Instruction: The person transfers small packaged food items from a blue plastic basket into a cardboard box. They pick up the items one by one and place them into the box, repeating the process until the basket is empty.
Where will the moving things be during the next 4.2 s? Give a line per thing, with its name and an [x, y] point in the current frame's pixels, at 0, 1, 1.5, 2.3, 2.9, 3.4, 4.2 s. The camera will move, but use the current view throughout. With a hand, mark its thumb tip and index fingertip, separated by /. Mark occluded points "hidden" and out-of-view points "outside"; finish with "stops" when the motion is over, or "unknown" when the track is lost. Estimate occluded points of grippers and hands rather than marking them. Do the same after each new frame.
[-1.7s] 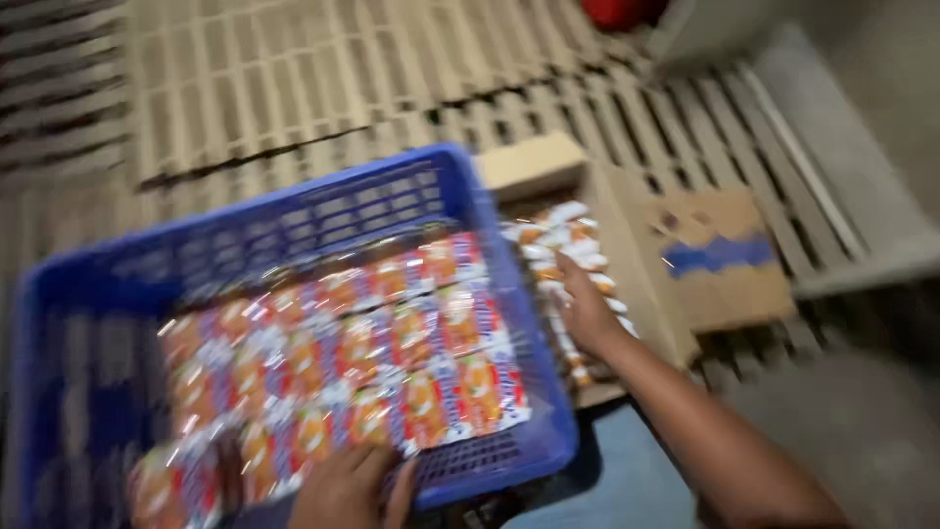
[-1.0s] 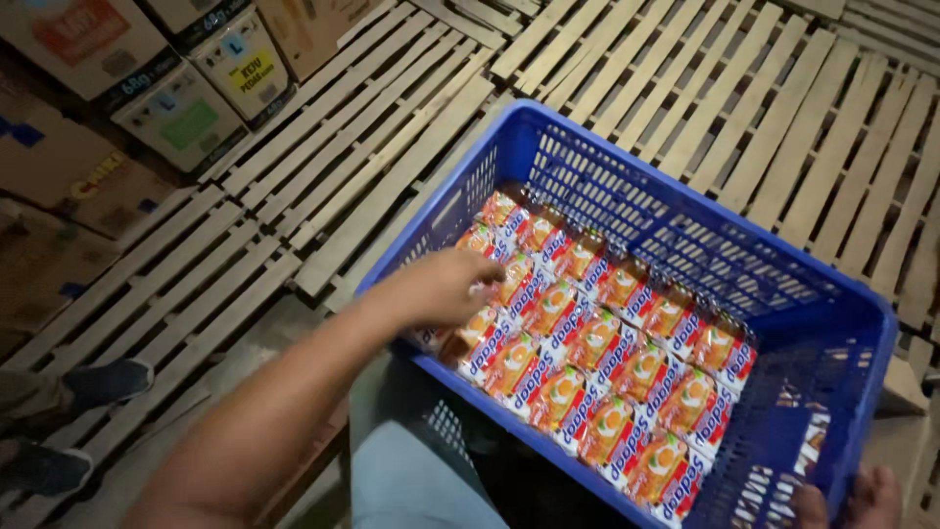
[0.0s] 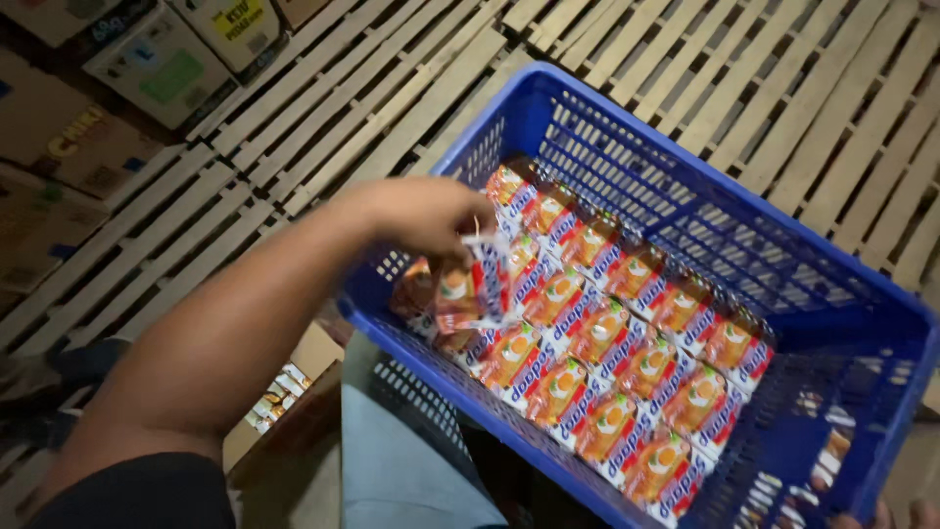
blue plastic basket: [632, 316] [642, 334] [626, 331] [655, 309] [663, 319] stops
Mie Sedaap noodle packet: [473, 282] [707, 480] outside outside outside outside outside
left hand: [464, 276]/[479, 250] [678, 450]/[672, 431] [628, 489]/[623, 435] [586, 442]/[588, 422] [589, 449]/[597, 430] stops
right hand: [844, 512]/[918, 497] outside outside outside outside outside outside

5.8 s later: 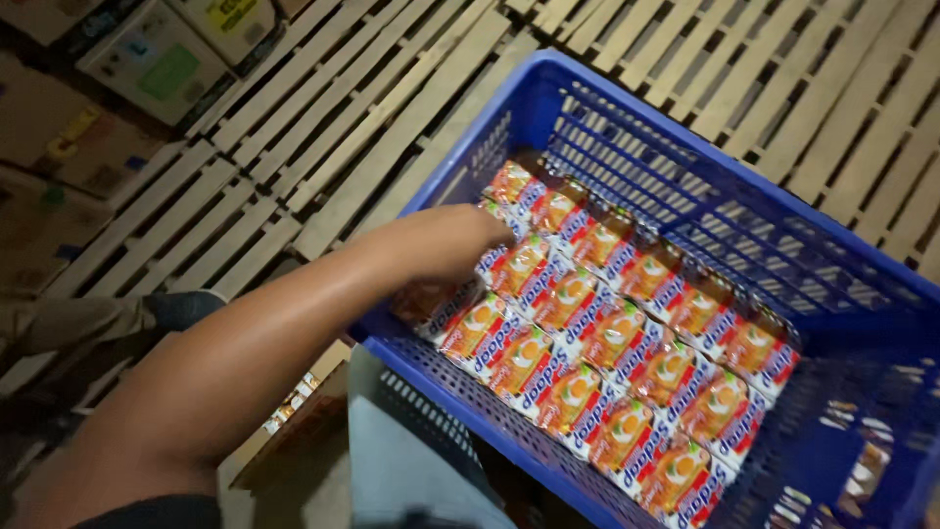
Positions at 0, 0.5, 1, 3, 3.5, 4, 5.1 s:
blue plastic basket: [654, 309] hidden hidden hidden hidden [621, 282] [651, 310]
Mie Sedaap noodle packet: [430, 306] [460, 302] [495, 298] outside outside outside outside
left hand: [471, 267]/[506, 258] [487, 285]/[488, 287] [510, 289]/[508, 274] unknown

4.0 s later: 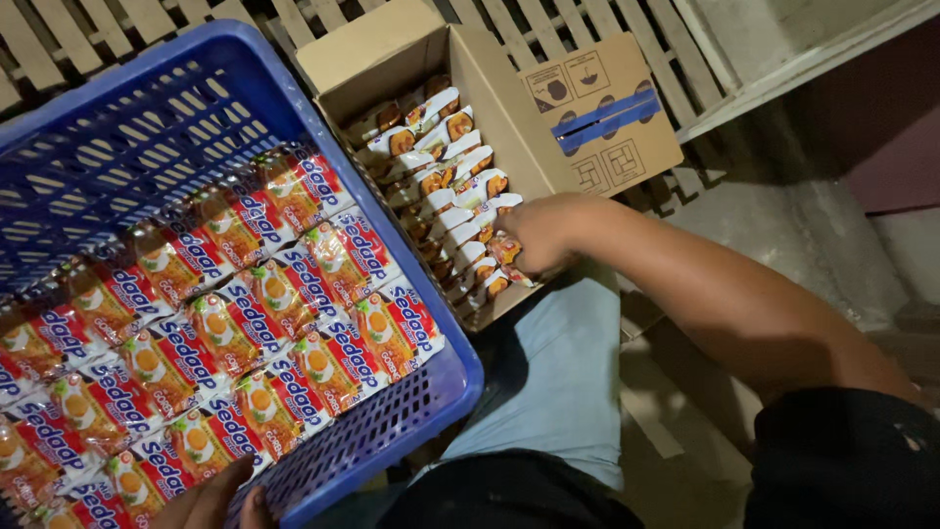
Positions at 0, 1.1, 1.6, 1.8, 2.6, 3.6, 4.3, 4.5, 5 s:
blue plastic basket: [176, 301] [155, 332] [100, 384] [66, 409] [125, 369] [95, 375] [84, 417] [81, 426] [60, 445]
Mie Sedaap noodle packet: [505, 248] [505, 245] [529, 244] stops
Mie Sedaap noodle packet: [301, 187] [301, 187] [301, 187] [301, 187] [311, 186] [300, 192] [149, 279] [188, 354] [391, 475]
left hand: [257, 499]/[243, 465] [269, 491]/[256, 463] [292, 519]/[294, 459] [271, 468]/[268, 408] [297, 202]/[287, 197] [297, 221]/[289, 196] [117, 364]/[101, 275] [146, 465]/[126, 339] [312, 512]/[336, 442]
right hand: [527, 265]/[501, 238] [505, 279]/[507, 234] [474, 308]/[453, 259] [443, 379]/[456, 289] [473, 342]/[486, 274] [473, 356]/[491, 285] [449, 341]/[453, 266] [434, 355]/[436, 286] outside

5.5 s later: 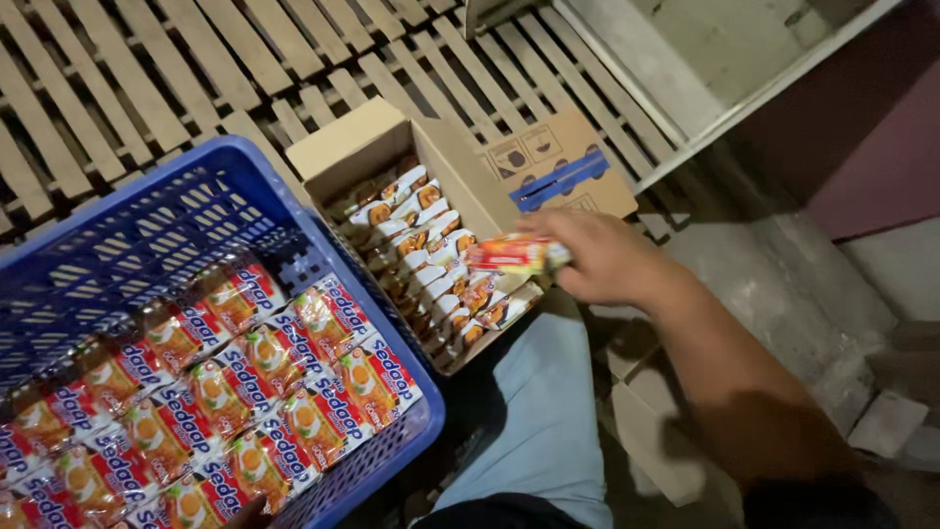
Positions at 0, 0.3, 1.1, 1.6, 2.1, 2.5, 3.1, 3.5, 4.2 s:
blue plastic basket: [154, 382] [166, 360] [168, 370] [150, 381] [56, 467] [46, 450] [59, 422] [41, 417] [59, 465]
Mie Sedaap noodle packet: [517, 254] [479, 279] [473, 288] [474, 276] [484, 268] stops
Mie Sedaap noodle packet: [332, 316] [332, 316] [332, 316] [332, 316] [332, 316] [332, 316] [331, 304] [331, 308] [227, 411]
left hand: [272, 481]/[300, 487] [274, 487]/[286, 476] [261, 518]/[263, 494] [267, 516]/[266, 488] outside/[294, 510] [225, 448]/[239, 431] [303, 306]/[310, 283] [334, 303]/[315, 309] [186, 412]/[198, 453]
right hand: [568, 275]/[520, 233] [512, 293]/[476, 278] [499, 317]/[461, 280] [491, 307]/[455, 240] [405, 381]/[417, 308] [427, 369]/[430, 312] [430, 366]/[442, 317] [415, 362]/[428, 314] [408, 368]/[417, 310]

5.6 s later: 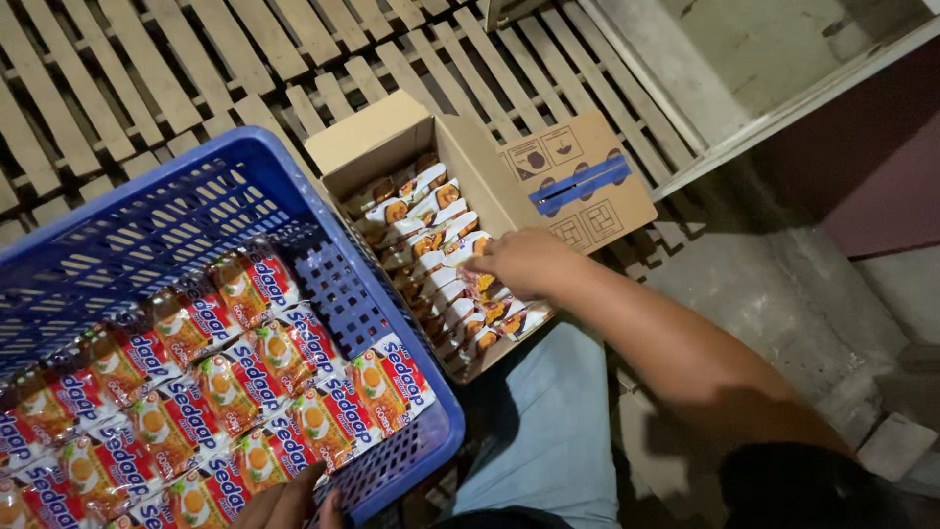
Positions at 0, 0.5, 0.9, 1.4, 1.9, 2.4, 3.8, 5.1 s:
blue plastic basket: [184, 375] [177, 378] [166, 381] [126, 438] [80, 487] [75, 460] [42, 516] hidden
Mie Sedaap noodle packet: [486, 282] [480, 283] [474, 271] [486, 260] [486, 260] [486, 260] [486, 260] hidden
Mie Sedaap noodle packet: [388, 382] [388, 382] [388, 382] [388, 382] [388, 382] [388, 382] [328, 425] [471, 255]
left hand: [334, 497]/[322, 469] [335, 495]/[323, 469] [339, 493]/[324, 470] [343, 506]/[339, 477] [318, 527]/[333, 505] [338, 400]/[339, 392] [264, 436]/[301, 431] unknown
right hand: [506, 279]/[466, 273] [512, 298]/[458, 279] [511, 292]/[465, 248] [475, 363]/[475, 284] [439, 373]/[430, 317] [438, 365]/[449, 316] [373, 489]/[329, 490] [479, 250]/[461, 247]

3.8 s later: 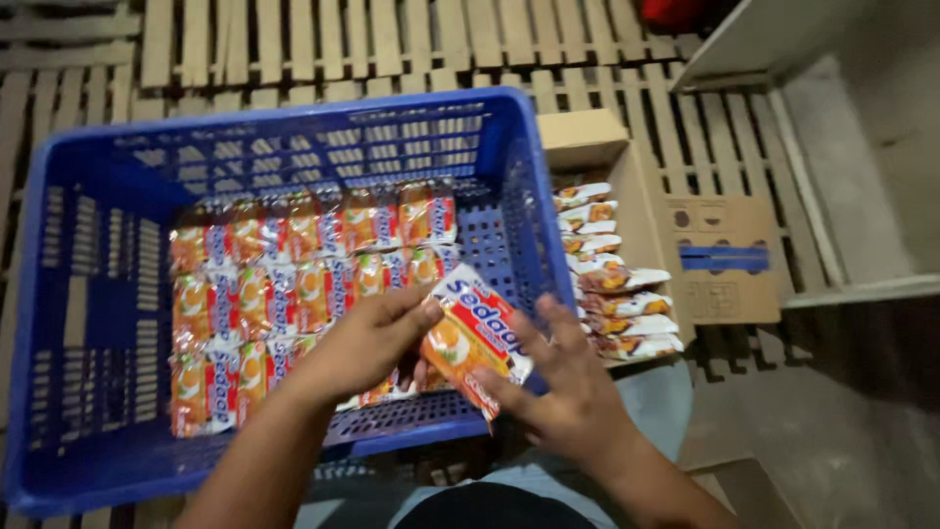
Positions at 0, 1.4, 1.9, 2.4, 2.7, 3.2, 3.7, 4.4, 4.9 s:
blue plastic basket: [286, 294] hidden hidden [332, 245] [295, 275] [302, 290] [300, 286] [300, 281] [317, 285]
Mie Sedaap noodle packet: [474, 338] [596, 271] [604, 268] [622, 255] stops
Mie Sedaap noodle packet: [426, 215] [426, 215] [426, 215] [426, 215] [426, 215] [426, 215] [429, 210] [426, 213] [377, 211]
right hand: [495, 405]/[479, 382] [607, 270]/[591, 260] [617, 289]/[608, 279] [595, 292]/[589, 261] [543, 339]/[559, 282] [563, 342]/[581, 301] [559, 337]/[573, 306] [552, 347]/[572, 304] [549, 332]/[570, 292]

